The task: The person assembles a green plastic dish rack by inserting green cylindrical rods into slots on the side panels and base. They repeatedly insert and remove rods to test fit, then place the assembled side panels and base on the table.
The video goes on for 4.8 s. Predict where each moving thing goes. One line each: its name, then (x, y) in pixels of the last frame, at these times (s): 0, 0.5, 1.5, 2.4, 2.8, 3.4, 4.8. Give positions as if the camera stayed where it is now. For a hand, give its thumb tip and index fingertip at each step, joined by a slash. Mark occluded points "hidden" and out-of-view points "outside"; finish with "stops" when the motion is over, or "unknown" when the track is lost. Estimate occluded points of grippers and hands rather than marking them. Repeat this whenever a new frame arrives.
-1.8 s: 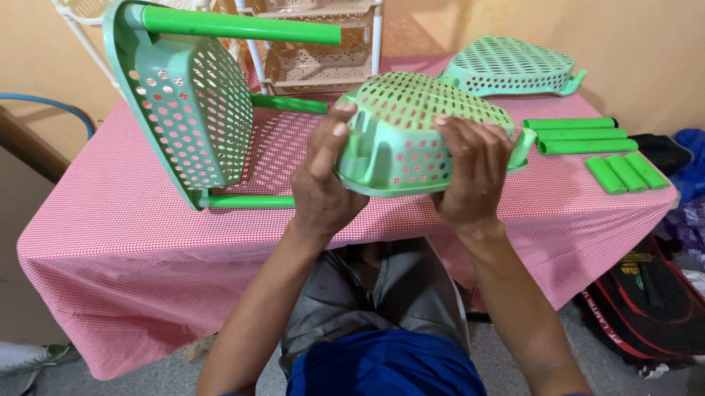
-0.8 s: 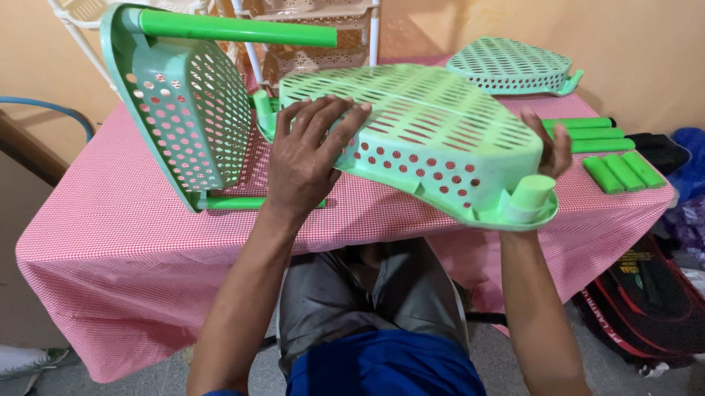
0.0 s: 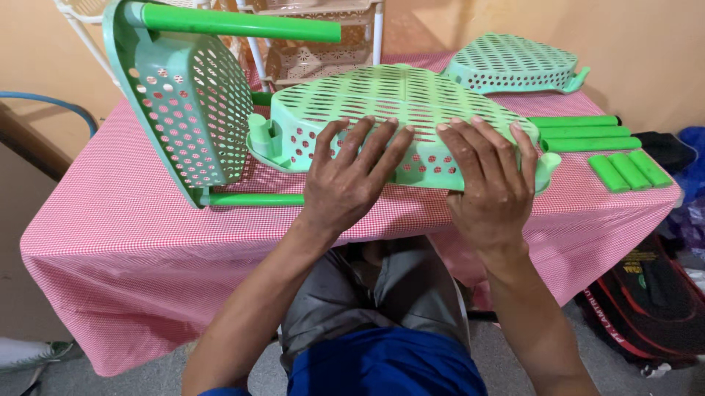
green perforated triangular tray: (402, 124) (405, 123) (430, 133) (435, 186) (409, 147) (397, 129) (403, 146)
left hand: (392, 159)/(403, 127) (335, 154)/(347, 115) (385, 176)/(389, 142) (372, 177)/(378, 130) (358, 153)/(369, 125) (373, 151)/(381, 120) (328, 145)/(340, 118)
right hand: (455, 164)/(445, 128) (459, 155)/(460, 130) (423, 174)/(406, 142) (495, 178)/(502, 163) (475, 175)/(502, 135) (429, 185)/(433, 130) (477, 158)/(504, 133)

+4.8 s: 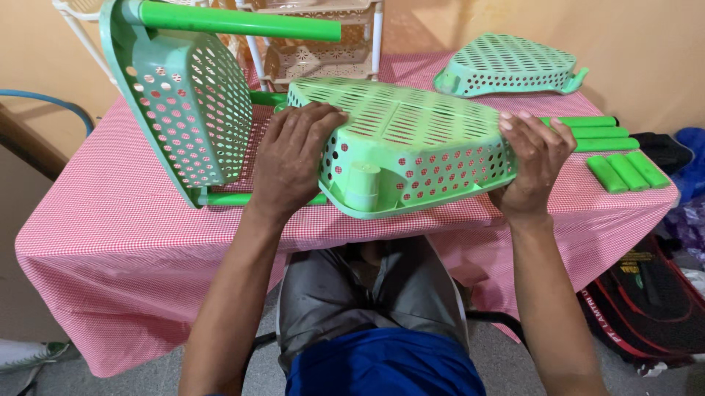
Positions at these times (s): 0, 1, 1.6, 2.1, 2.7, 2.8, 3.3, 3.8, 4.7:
green perforated triangular tray: (402, 141) (397, 111) (396, 136) (404, 123) (434, 125) (445, 118) (437, 113) (423, 97) (509, 99)
left hand: (326, 139)/(338, 112) (390, 162)/(392, 120) (336, 137)/(341, 104) (349, 137)/(356, 110) (395, 189)/(379, 115) (393, 198)/(362, 104) (390, 198)/(346, 118) (407, 185)/(356, 113) (389, 147)/(317, 83)
right hand: (476, 153)/(504, 128) (409, 195)/(421, 183) (453, 186)/(473, 176) (431, 181)/(455, 142) (450, 153)/(473, 126) (464, 151)/(484, 128) (471, 152)/(489, 126) (429, 195)/(464, 131) (595, 132)/(646, 112)

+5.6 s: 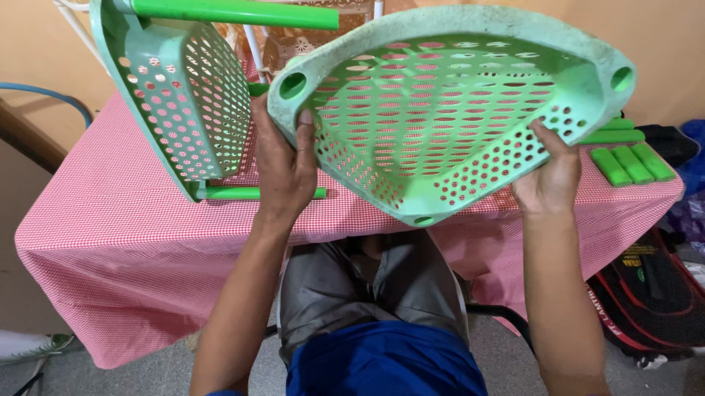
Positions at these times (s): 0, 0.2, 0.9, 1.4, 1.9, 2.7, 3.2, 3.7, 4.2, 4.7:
green perforated triangular tray: (446, 110) (432, 108) (416, 100) (420, 105) (464, 83) (564, 20) (526, 39) (515, 55) stops
left hand: (306, 116)/(283, 89) (293, 110)/(272, 91) (278, 116)/(255, 94) (320, 149)/(287, 91) (379, 165)/(335, 98) (476, 43)/(461, 4) (469, 61)/(453, 47) (465, 64)/(449, 56) (465, 70)/(451, 60) (471, 71)/(447, 58)
right hand: (537, 126)/(541, 98) (556, 112)/(534, 90) (608, 115)/(567, 93) (573, 131)/(565, 99) (576, 122)/(594, 87) (652, 56)/(676, 39) (601, 66)/(618, 53) (585, 74)/(597, 66) (585, 77)/(596, 69) (584, 81)/(608, 62)

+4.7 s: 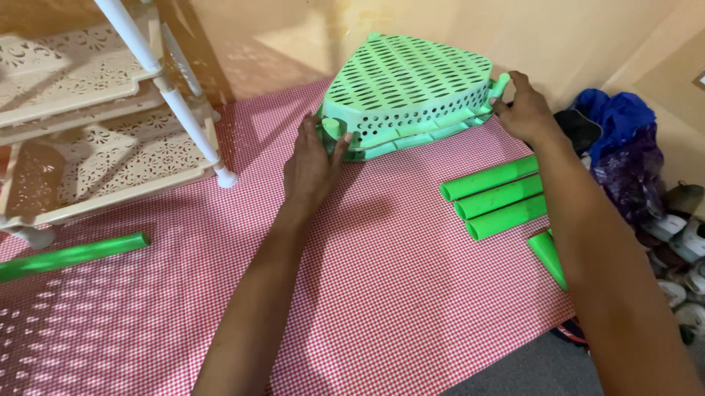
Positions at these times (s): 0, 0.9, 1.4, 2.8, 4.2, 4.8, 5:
green perforated triangular tray: (408, 90) (392, 99) stops
left hand: (346, 136)/(312, 116) (375, 224)/(309, 131) outside outside outside outside outside
right hand: (492, 102)/(514, 73) (442, 164)/(493, 85) outside outside outside outside outside

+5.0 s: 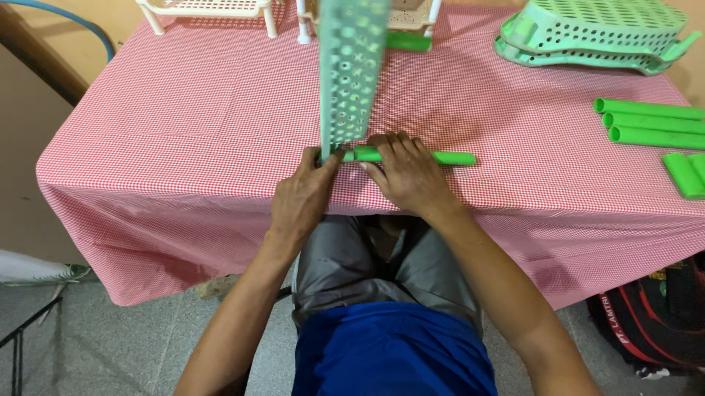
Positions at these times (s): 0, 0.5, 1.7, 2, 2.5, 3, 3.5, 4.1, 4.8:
green perforated tray with attached rods: (350, 64) (378, 66) (383, 44) stops
long green plastic rod: (416, 157) (409, 164) (454, 149) (439, 139) (452, 132) (455, 127) (453, 133) (455, 127) (456, 127)
left hand: (329, 172)/(341, 148) (333, 176)/(347, 150) (386, 172)/(397, 132) (374, 151)/(354, 98) (369, 150)/(345, 94) (370, 148)/(347, 95) (368, 145)/(346, 106) (376, 146)/(357, 100) (378, 147)/(357, 91)
right hand: (363, 167)/(380, 141) (386, 178)/(395, 152) (500, 161)/(526, 117) (490, 171)/(524, 120) (506, 159)/(548, 117) (530, 149)/(562, 99) (533, 146)/(545, 119) (525, 147)/(558, 115) (521, 146)/(554, 114)

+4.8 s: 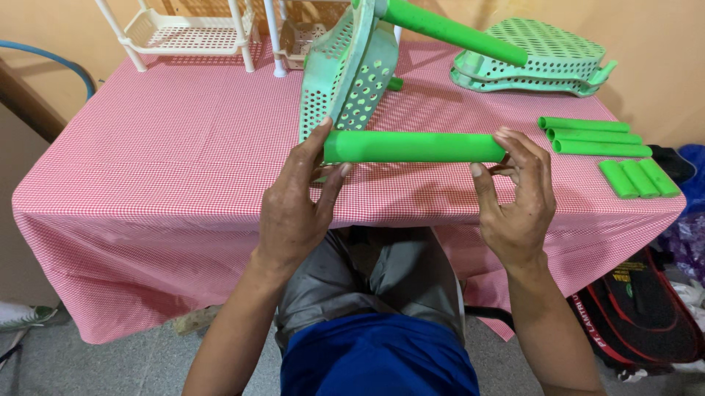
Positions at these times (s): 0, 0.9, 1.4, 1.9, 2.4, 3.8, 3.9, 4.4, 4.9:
long green plastic rod: (414, 147) (417, 153) (415, 148) (414, 145) (424, 154) (399, 173) (403, 175) (412, 186) (407, 154)
left hand: (348, 168)/(325, 119) (338, 163)/(321, 129) (344, 166)/(317, 122) (343, 163)/(315, 123) (345, 160)/(327, 131) (394, 203)/(400, 170) (396, 204)/(402, 173) (390, 215)/(396, 176) (343, 172)/(329, 144)
right hand: (474, 163)/(497, 135) (497, 164)/(509, 141) (496, 161)/(510, 137) (489, 163)/(509, 130) (504, 173)/(524, 150) (416, 209)/(420, 163) (417, 210)/(421, 161) (424, 193)/(428, 153) (470, 165)/(492, 138)

